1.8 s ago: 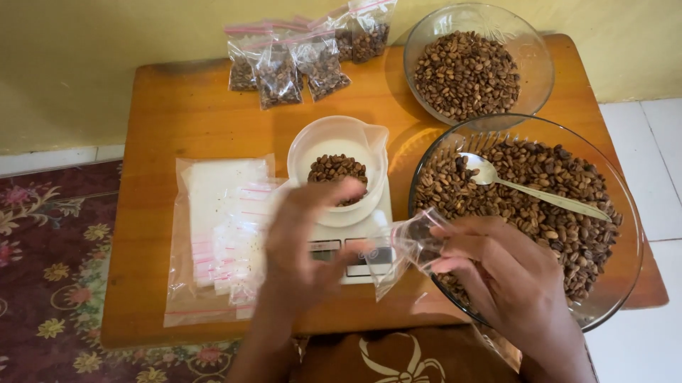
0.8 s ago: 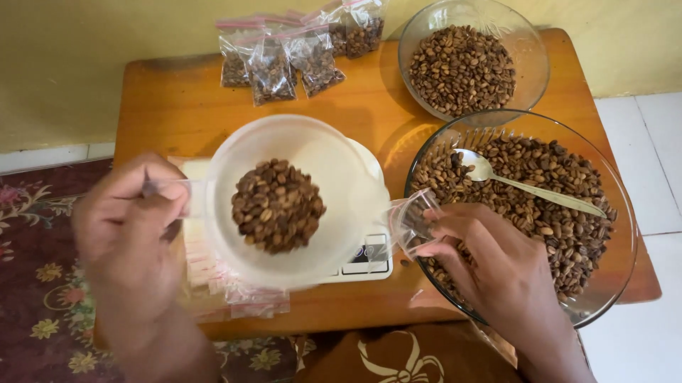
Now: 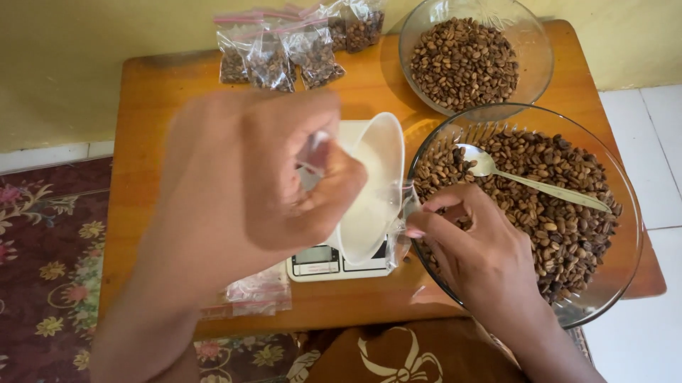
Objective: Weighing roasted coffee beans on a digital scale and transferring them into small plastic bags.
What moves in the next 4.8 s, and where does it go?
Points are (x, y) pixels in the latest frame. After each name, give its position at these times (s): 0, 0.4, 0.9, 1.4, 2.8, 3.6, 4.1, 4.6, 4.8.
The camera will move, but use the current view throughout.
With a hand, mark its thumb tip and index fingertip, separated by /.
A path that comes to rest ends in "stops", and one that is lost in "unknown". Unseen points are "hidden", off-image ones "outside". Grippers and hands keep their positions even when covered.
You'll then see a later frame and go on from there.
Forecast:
translucent plastic measuring cup: (364, 189) (410, 147) hidden hidden hidden hidden hidden (267, 115) (294, 126)
small clear zip bag: (403, 223) (401, 239) (386, 256) hidden hidden hidden hidden (397, 217) (403, 218)
left hand: (334, 152)/(310, 195) (396, 143)/(364, 167) (405, 151)/(373, 153) (440, 190)/(404, 196) (300, 121)/(287, 125) (228, 133)/(221, 141) unknown
right hand: (423, 225)/(412, 228) (423, 222)/(415, 226) (431, 225)/(427, 219) (437, 229)/(442, 228) (453, 245)/(481, 254) (462, 204)/(468, 209) (435, 218)/(438, 225) (428, 212)/(421, 222) (431, 216)/(425, 224)

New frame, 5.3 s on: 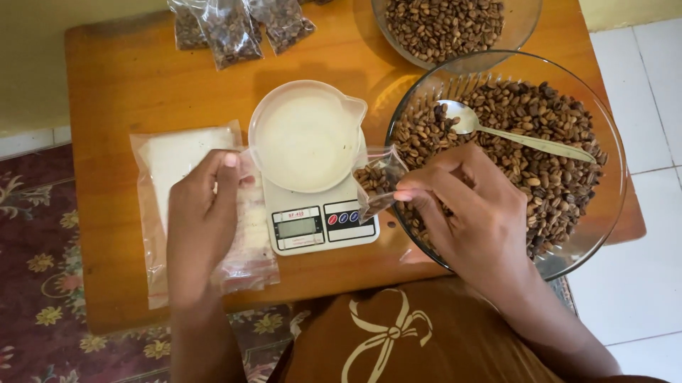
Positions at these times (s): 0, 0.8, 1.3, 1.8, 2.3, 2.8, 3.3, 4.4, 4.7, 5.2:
small clear zip bag: (379, 181) (367, 200) (368, 209) (364, 207) (361, 212) (363, 217) (367, 200) (363, 205) stops
left hand: (231, 157)/(248, 176) (351, 212)/(363, 169) (348, 201)/(360, 194) (343, 203)/(350, 191) (346, 209)/(352, 199) (373, 226)/(364, 198) (363, 210)/(364, 206) (357, 205)/(370, 206) stops
right hand: (407, 177)/(404, 188) (388, 210)/(401, 149) (402, 195)/(408, 192) (398, 194)/(399, 195) (402, 195)/(396, 201) (419, 189)/(407, 207) (381, 216)/(389, 190) (395, 192)/(394, 207) (373, 206)/(380, 201) (385, 211)/(381, 202)

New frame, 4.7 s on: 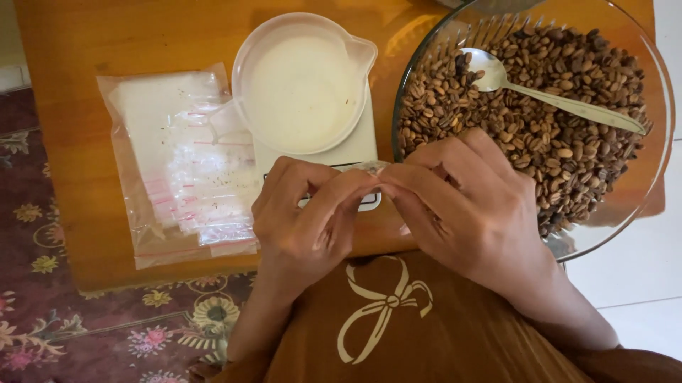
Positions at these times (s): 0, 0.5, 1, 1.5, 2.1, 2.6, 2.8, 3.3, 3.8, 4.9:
small clear zip bag: (368, 173) (368, 177) (368, 179) (372, 183) (366, 179) (360, 191) (359, 194) (363, 205) (366, 196) (369, 198)
left hand: (357, 171)/(373, 173) (356, 177)/(372, 180) (361, 182)/(372, 182) (374, 186)/(376, 184) (342, 190)/(353, 180) (352, 217)/(331, 179) (322, 202)/(319, 197) (328, 213)/(314, 191) (336, 194)/(347, 196) (333, 192)/(348, 200)
right hand: (380, 178)/(388, 172) (395, 187)/(391, 175) (400, 183)/(389, 178) (403, 177)/(396, 180) (387, 186)/(397, 158) (420, 170)/(397, 173) (411, 173)/(392, 171) (407, 193)/(406, 186) (389, 191)/(397, 182) (400, 188)/(397, 185)

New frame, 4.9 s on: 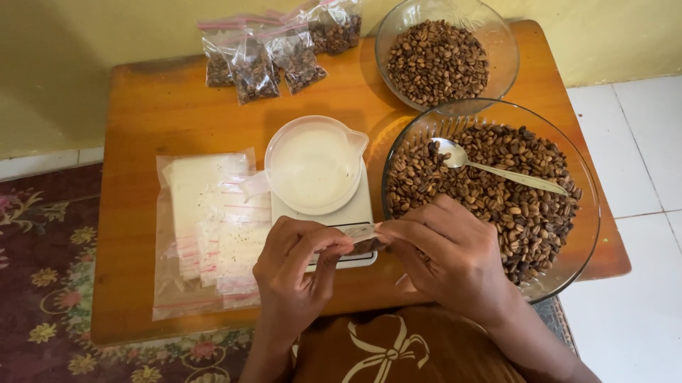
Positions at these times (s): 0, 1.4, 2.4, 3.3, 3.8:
small clear zip bag: (362, 238) (368, 244) (364, 245) (311, 78) (321, 52)
left hand: (336, 234)/(347, 240) (339, 242)/(352, 248) (336, 248)/(349, 252) (302, 12)/(268, 23) (324, 14)/(315, 8)
right hand: (385, 231)/(383, 229) (386, 233)/(388, 228) (380, 233)/(381, 231) (446, 219)/(450, 197) (508, 188)/(516, 162)

